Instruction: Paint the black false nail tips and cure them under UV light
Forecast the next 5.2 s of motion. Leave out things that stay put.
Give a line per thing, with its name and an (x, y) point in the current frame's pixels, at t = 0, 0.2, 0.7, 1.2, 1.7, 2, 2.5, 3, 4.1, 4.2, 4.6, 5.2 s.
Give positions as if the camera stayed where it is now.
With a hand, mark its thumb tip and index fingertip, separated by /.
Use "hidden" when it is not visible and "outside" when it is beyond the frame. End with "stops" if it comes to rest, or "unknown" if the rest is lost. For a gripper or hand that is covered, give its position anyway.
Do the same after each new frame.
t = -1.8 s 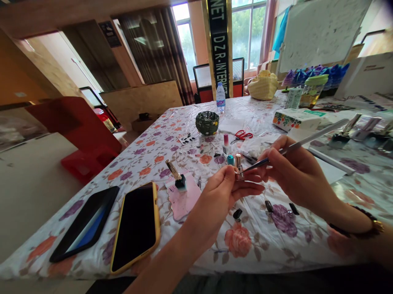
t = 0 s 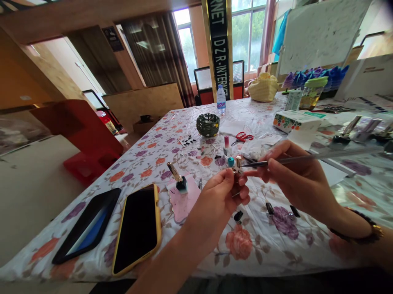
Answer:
false nail tip on a small metal stand: (236, 172) (235, 173) (236, 173) (236, 174) (235, 171) (226, 165) stops
thin silver nail art brush: (310, 157) (312, 156) (311, 157) (311, 157) (322, 146) (313, 105) (270, 119) (272, 131) (284, 118) (277, 125) (271, 133) (282, 123)
left hand: (238, 173)/(242, 180) (242, 177)/(245, 180) (243, 178)/(248, 178) (244, 180)/(245, 181) (242, 180)/(239, 181) (234, 175)/(231, 176) (233, 175)/(227, 176) (234, 174)/(230, 176) stops
right hand: (270, 164)/(272, 164) (272, 163)/(281, 165) (269, 165)/(277, 168) (269, 165)/(277, 168) (282, 149)/(291, 153) (276, 124)/(286, 131) (258, 133)/(268, 140) (256, 146)/(259, 147) (265, 132)/(271, 138) (260, 139)/(264, 142) (258, 145)/(257, 144) (265, 134)/(264, 135)

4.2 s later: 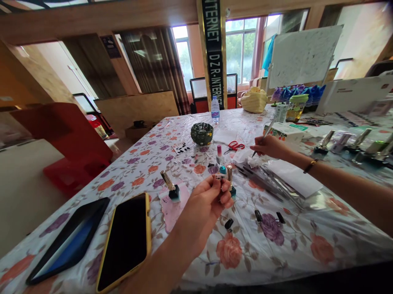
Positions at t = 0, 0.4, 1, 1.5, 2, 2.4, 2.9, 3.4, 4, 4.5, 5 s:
thin silver nail art brush: (265, 136) (260, 144) (269, 135) (267, 138) stops

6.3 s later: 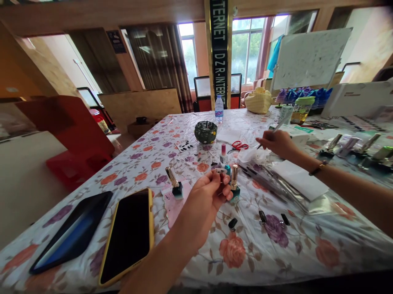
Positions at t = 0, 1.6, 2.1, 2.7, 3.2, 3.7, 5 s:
false nail tip on a small metal stand: (218, 171) (218, 166) (217, 167) (220, 170) (220, 170) (215, 163) (258, 195)
thin silver nail art brush: (273, 131) (267, 174) (269, 175) (282, 170) (296, 165) (319, 159) (321, 237)
left hand: (225, 178)/(223, 179) (225, 172)/(225, 173) (225, 172)/(224, 173) (227, 176)/(225, 174) (226, 175)/(226, 174) (220, 167)/(226, 168) (254, 188)/(261, 205)
right hand: (255, 140)/(265, 147) (251, 178)/(254, 182) (253, 177)/(253, 182) (266, 170)/(266, 177) (272, 171)/(269, 172) (283, 168)/(279, 165) (296, 225)/(311, 228)

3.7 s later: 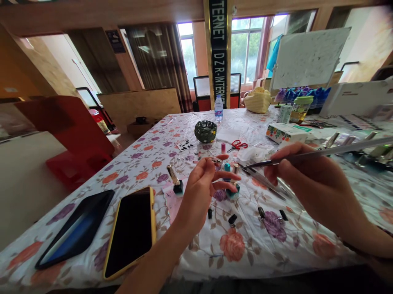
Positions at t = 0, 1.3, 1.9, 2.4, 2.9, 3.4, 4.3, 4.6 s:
false nail tip on a small metal stand: (216, 161) (257, 191) (255, 191) (255, 191) (256, 191) (256, 192) stops
thin silver nail art brush: (313, 154) (315, 228) (310, 229) (311, 231) (310, 231) (310, 232) (313, 235) (314, 233)
left hand: (220, 164)/(226, 165) (252, 184)/(259, 200) (252, 183)/(257, 199) (252, 184)/(257, 200) (254, 184)/(258, 201) stops
right hand: (280, 164)/(276, 161) (293, 217)/(306, 219) (286, 216)/(300, 219) (283, 215)/(297, 217) (285, 215)/(298, 218) (281, 214)/(295, 219) (280, 215)/(296, 218) (288, 216)/(299, 221)

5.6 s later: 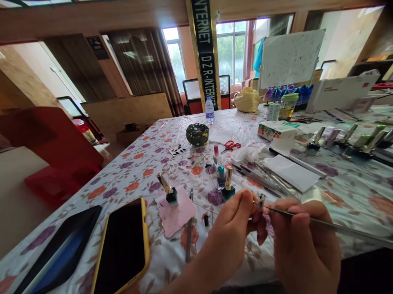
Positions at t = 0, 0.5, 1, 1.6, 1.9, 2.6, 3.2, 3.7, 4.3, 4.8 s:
false nail tip on a small metal stand: (261, 201) (260, 201) (260, 201) (261, 202) (262, 202) (262, 203) (262, 203) (259, 201) (217, 171) (224, 168)
thin silver nail art brush: (325, 225) (324, 224) (322, 224) (323, 224) (323, 224) (324, 226) (324, 228) (328, 227) (314, 165) (269, 171)
left hand: (252, 189)/(257, 214) (252, 189)/(259, 212) (251, 189)/(259, 213) (252, 189)/(261, 214) (252, 190)/(260, 213) (252, 192)/(260, 217) (250, 193)/(259, 219) (247, 189)/(255, 214) (216, 166)/(220, 174) (225, 163)/(227, 173)
right hand: (298, 213)/(298, 217) (290, 211)/(295, 216) (289, 209)/(296, 215) (294, 210)/(301, 218) (294, 211)/(301, 219) (295, 211)/(302, 219) (291, 211)/(298, 218) (299, 209)/(307, 217) (291, 155)/(276, 165) (259, 163)/(254, 179)

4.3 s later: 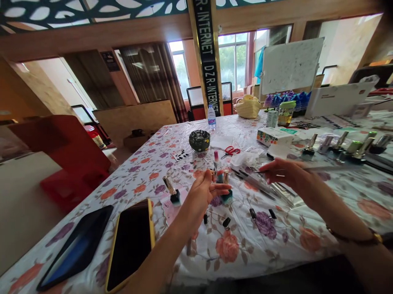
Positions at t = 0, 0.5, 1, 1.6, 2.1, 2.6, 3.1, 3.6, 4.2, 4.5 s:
false nail tip on a small metal stand: (214, 174) (221, 172) (217, 170) (216, 169) (219, 173) (215, 177) (229, 192) (233, 196) stops
thin silver nail art brush: (295, 170) (261, 174) (255, 176) (256, 175) (268, 167) (292, 166) (282, 192) (288, 208) (286, 210) (285, 211)
gold nail polish cap with applicator: (225, 178) (223, 176) (221, 173) (220, 172) (223, 177) (219, 179) stops
left hand: (213, 170)/(217, 177) (221, 167)/(223, 177) (218, 167)/(221, 174) (216, 167)/(221, 173) (219, 169)/(224, 176) (213, 173)/(220, 174) (227, 185)/(236, 197) (230, 187)/(239, 201) stops
right hand: (276, 161)/(266, 169) (252, 168)/(248, 182) (249, 172)/(241, 182) (249, 171)/(242, 179) (259, 164)/(253, 173) (278, 170)/(274, 163) (276, 189)/(273, 188) (280, 206)/(274, 204) (278, 207)/(274, 206) (279, 208)/(274, 208)

